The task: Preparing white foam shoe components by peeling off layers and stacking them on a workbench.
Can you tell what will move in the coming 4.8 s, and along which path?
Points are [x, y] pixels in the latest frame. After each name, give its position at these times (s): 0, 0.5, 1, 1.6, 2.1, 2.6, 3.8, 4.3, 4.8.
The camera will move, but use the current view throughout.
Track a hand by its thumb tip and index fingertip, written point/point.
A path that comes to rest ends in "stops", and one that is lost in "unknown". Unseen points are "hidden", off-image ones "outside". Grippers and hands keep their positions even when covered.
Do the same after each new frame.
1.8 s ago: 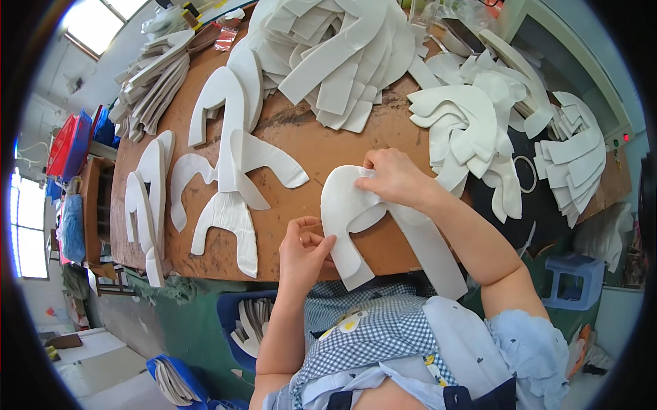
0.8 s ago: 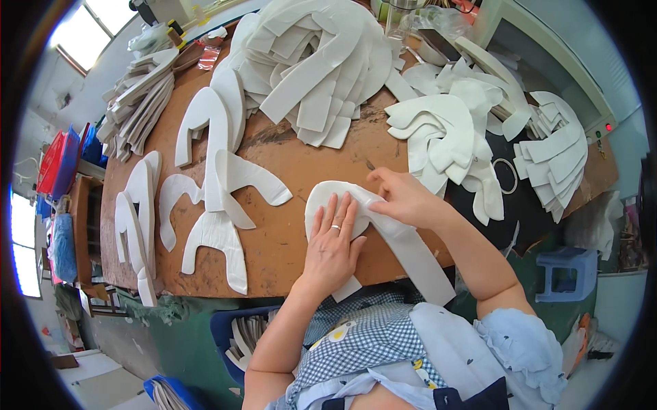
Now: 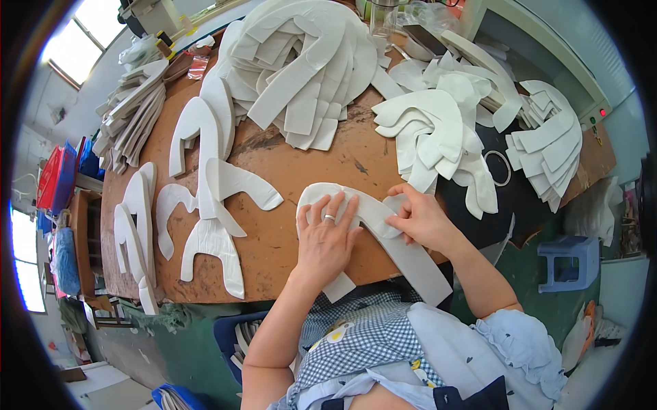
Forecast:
white U-shaped foam piece: [362, 209] [362, 209] [362, 209] [300, 222] [314, 228] [288, 235] stops
thin white curved toe layer: [347, 198] [346, 200] [331, 198] [312, 206] [315, 214] [281, 233] stops
left hand: [353, 231]/[355, 200] [356, 243]/[368, 212] [342, 212]/[324, 181] [324, 221]/[294, 206] [332, 237]/[299, 227] [338, 276]/[299, 255] stops
right hand: [389, 220]/[391, 199] [399, 221]/[405, 206] [351, 239]/[343, 192] [377, 228]/[372, 201] [368, 195]/[352, 168] [311, 197]/[289, 174] [304, 220]/[287, 184] stops

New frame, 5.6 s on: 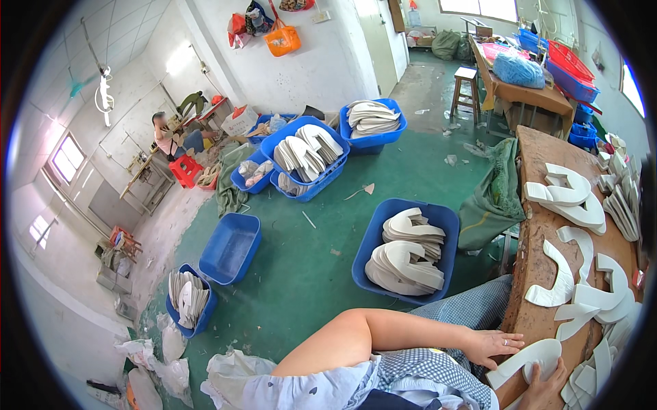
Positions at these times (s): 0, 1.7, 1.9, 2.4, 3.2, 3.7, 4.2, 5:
left hand: [487, 371]/[518, 351] [492, 365]/[524, 344] [531, 274]/[541, 255] [181, 321]/[192, 303] unknown

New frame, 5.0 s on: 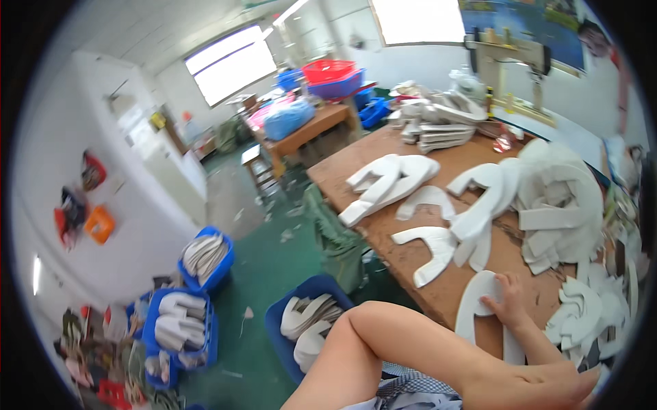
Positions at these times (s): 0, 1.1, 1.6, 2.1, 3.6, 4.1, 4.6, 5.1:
white U-shaped foam piece: [483, 288] [470, 289] [486, 291] [485, 303] [486, 177] stops
thin white curved toe layer: [483, 283] [471, 284] [486, 285] [486, 295] [488, 173] stops
thin white curved toe layer: [478, 236] [478, 236] [478, 236] [478, 236] [476, 225] [496, 295] [499, 294] [502, 304]
right hand: [484, 300]/[497, 279] [475, 293]/[488, 276] [491, 294]/[503, 277] [509, 303]/[514, 293] [489, 328]/[508, 304] [510, 294]/[509, 298] [512, 297]/[514, 300] [526, 296]/[531, 295]

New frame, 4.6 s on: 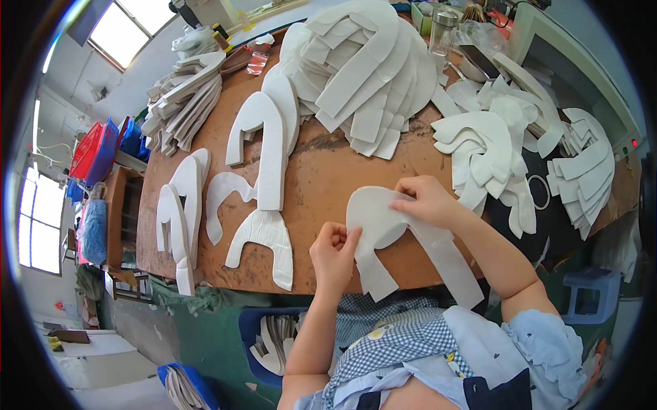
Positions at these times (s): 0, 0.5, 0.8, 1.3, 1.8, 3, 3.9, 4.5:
thin white curved toe layer: [377, 207] [388, 230] [384, 219] [380, 208] [376, 209] [403, 206] [380, 207] [400, 203]
white U-shaped foam piece: [379, 206] [379, 206] [379, 206] [379, 206] [379, 206] [379, 206] [397, 215] [421, 207]
left hand: [356, 231]/[350, 236] [353, 250]/[349, 252] [359, 235]/[359, 244] [355, 221]/[348, 231] [356, 235]/[346, 234] [401, 242]/[404, 208] [367, 234]/[345, 218] [364, 219]/[356, 206]
right hand: [393, 206]/[399, 204] [410, 207]/[414, 202] [397, 206]/[404, 209] [392, 197]/[401, 200] [390, 201]/[400, 198] [432, 221]/[433, 206] [401, 222]/[404, 199] [411, 215]/[418, 207]

